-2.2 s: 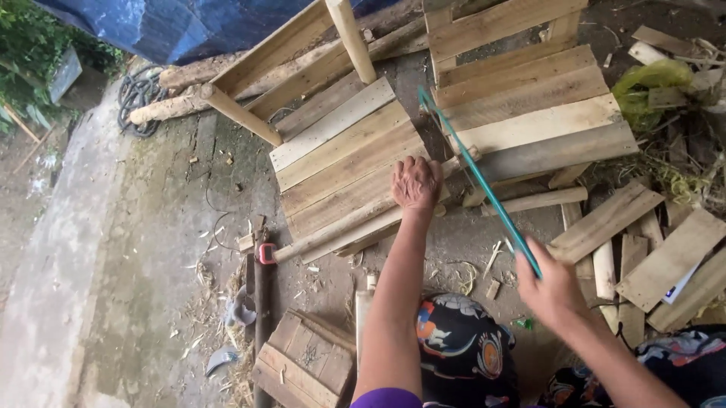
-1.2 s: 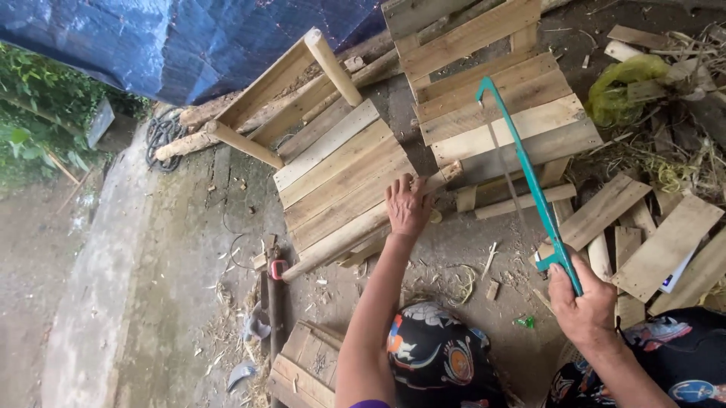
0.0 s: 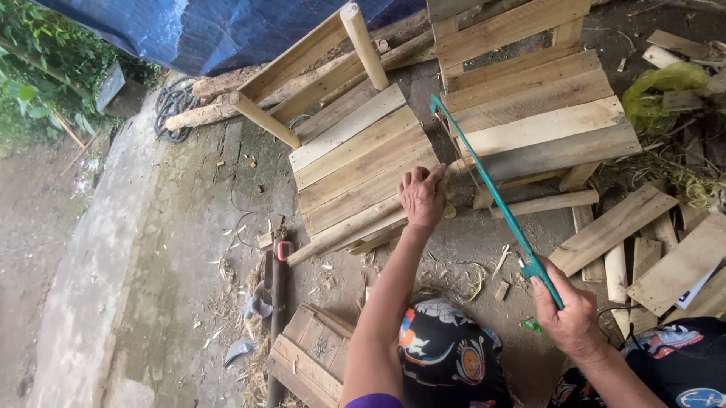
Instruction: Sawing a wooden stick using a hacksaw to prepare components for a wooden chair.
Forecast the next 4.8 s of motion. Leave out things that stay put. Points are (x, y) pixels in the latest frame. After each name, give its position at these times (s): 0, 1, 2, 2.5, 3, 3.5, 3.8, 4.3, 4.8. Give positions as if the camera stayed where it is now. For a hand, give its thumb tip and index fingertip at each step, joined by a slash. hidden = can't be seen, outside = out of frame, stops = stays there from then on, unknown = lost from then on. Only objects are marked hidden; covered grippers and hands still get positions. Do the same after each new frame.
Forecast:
teal hacksaw: (495, 202) (486, 208) (490, 217) (474, 207) (488, 199) (475, 188) (480, 205) (462, 177) (464, 177)
left hand: (448, 176)/(444, 168) (427, 167)/(423, 176) (427, 171)/(421, 176) (432, 169)/(421, 177) (441, 182)/(436, 177) (435, 161)/(426, 168) (430, 163)/(424, 169) (432, 165)/(426, 174) (433, 163)/(428, 175)
right hand: (535, 282)/(536, 256) (523, 287)/(519, 264) (529, 298)/(529, 273) (511, 279)/(503, 261) (531, 273)/(530, 251) (510, 258)/(510, 236) (516, 278)/(512, 252) (498, 247)/(496, 226) (498, 248)/(497, 225)

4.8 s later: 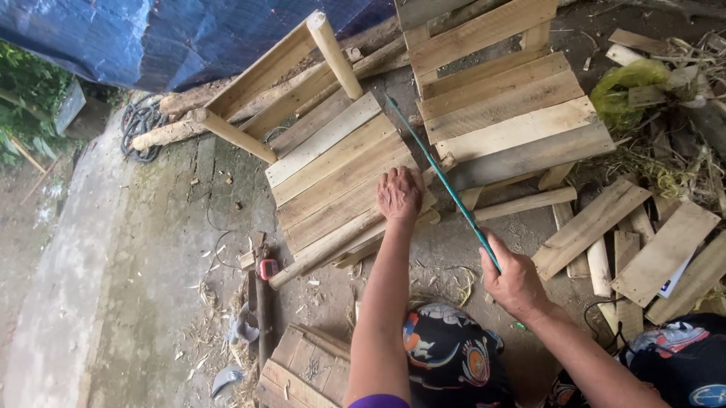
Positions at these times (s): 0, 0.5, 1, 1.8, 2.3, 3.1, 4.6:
teal hacksaw: (444, 181) (447, 183) (448, 185) (438, 188) (445, 181) (465, 221) (530, 209)
left hand: (412, 169)/(408, 181) (416, 169)/(411, 179) (415, 168)/(410, 178) (414, 167)/(410, 179) (417, 167)/(411, 179) (413, 170)/(407, 173) (424, 204)/(417, 181)
right hand: (483, 250)/(480, 227) (487, 253)/(485, 229) (485, 258)/(485, 236) (487, 264)/(485, 244) (488, 254)/(486, 233) (514, 304)/(507, 274) (562, 296)/(562, 274)

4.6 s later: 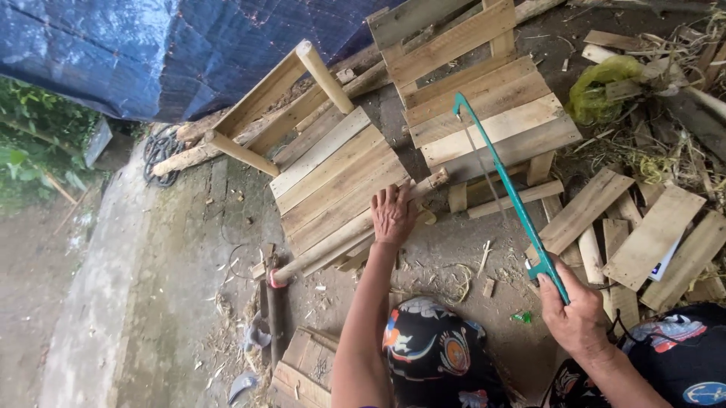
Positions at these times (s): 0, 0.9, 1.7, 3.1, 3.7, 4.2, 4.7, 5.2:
teal hacksaw: (509, 198) (493, 203) (463, 199) (426, 167) (459, 219) (418, 150) (466, 224) (414, 155)
round wooden stick: (362, 227) (354, 199) (359, 203) (347, 205) stops
left hand: (414, 200)/(407, 179) (392, 173)/(397, 158) (405, 160)/(398, 163) (397, 167)/(392, 170) stops
right hand: (543, 278)/(543, 257) (532, 285)/(531, 257) (511, 273)/(507, 245) (461, 230)/(459, 232) (507, 305)/(506, 276) (452, 210)/(449, 215) (513, 309)/(514, 278) (443, 219)/(443, 204)

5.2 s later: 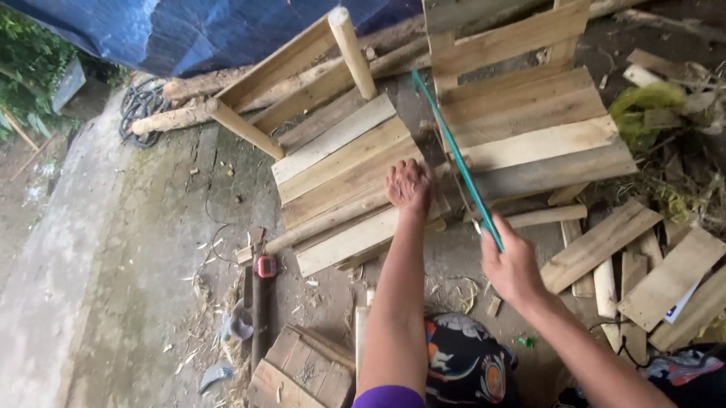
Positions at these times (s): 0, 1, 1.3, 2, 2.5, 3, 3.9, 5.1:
teal hacksaw: (456, 159) (491, 227) (481, 216) (455, 161) (484, 208) (441, 126) (443, 120) (499, 228)
right hand: (479, 233)/(480, 215) (533, 328)/(535, 298) (515, 307)/(516, 273) (488, 229)/(486, 212) (522, 293)/(520, 273) (469, 188)/(469, 179) (473, 182)/(469, 183) (546, 313)/(541, 287)

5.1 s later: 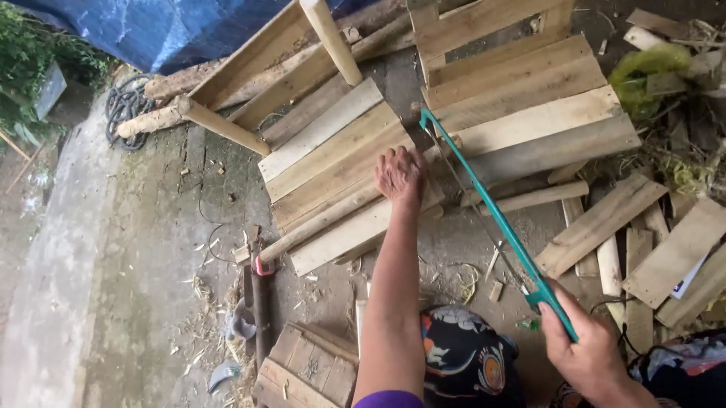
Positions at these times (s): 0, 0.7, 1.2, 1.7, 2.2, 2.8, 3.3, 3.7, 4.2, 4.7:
teal hacksaw: (492, 221) (451, 133) (440, 139) (431, 144) (495, 171) (515, 178) (519, 188) (527, 193) (538, 189) (573, 190)
round wooden stick: (361, 198) (356, 185) (364, 193) (365, 193) (363, 204) (366, 212) (364, 214) (367, 211) (367, 217) (428, 200)
left hand: (411, 151)/(408, 162) (418, 149)/(411, 158) (418, 153)/(415, 163) (413, 157)/(412, 170) (426, 180)/(415, 175) (403, 209)/(380, 190) (329, 218)/(307, 226) (315, 218)/(281, 244) (359, 189)/(353, 177) (420, 179)/(414, 168)
right hand: (543, 308)/(538, 281) (478, 214)/(479, 194) (473, 209)/(472, 186) (476, 225)/(471, 201) (556, 274)/(555, 235) (570, 278)/(564, 258) (571, 287)/(566, 258) (577, 292)/(571, 262) (585, 292)/(577, 264) (607, 293)/(608, 260)

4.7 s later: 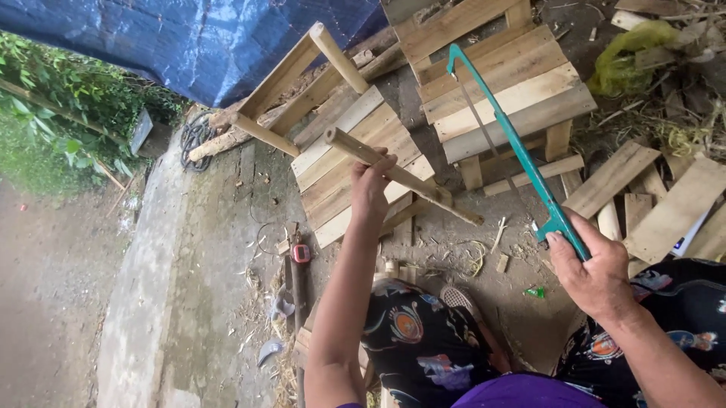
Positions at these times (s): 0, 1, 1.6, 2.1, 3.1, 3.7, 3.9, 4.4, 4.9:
teal hacksaw: (514, 153) (541, 159) (576, 180) outside (653, 170) (606, 205) (605, 211) (607, 197) (638, 192)
round wooden stick: (402, 177) (453, 204) (452, 209) (450, 207) (459, 205) (457, 203) (455, 202) (430, 193) (423, 194)
left hand: (392, 159)/(388, 151) (458, 187)/(453, 173) (453, 188)/(454, 171) (458, 182)/(454, 177) (463, 174)/(456, 177) (463, 177)/(456, 180) (458, 178)/(451, 174) (382, 150)/(374, 156) (259, 195)/(271, 211)
right hand: (552, 240)/(552, 210) (600, 268)/(595, 227) (658, 338)/(669, 288) outside (642, 245)/(656, 222) (601, 266)/(603, 238) (609, 274)/(599, 255) (611, 262)/(614, 252) (581, 182)/(576, 157)

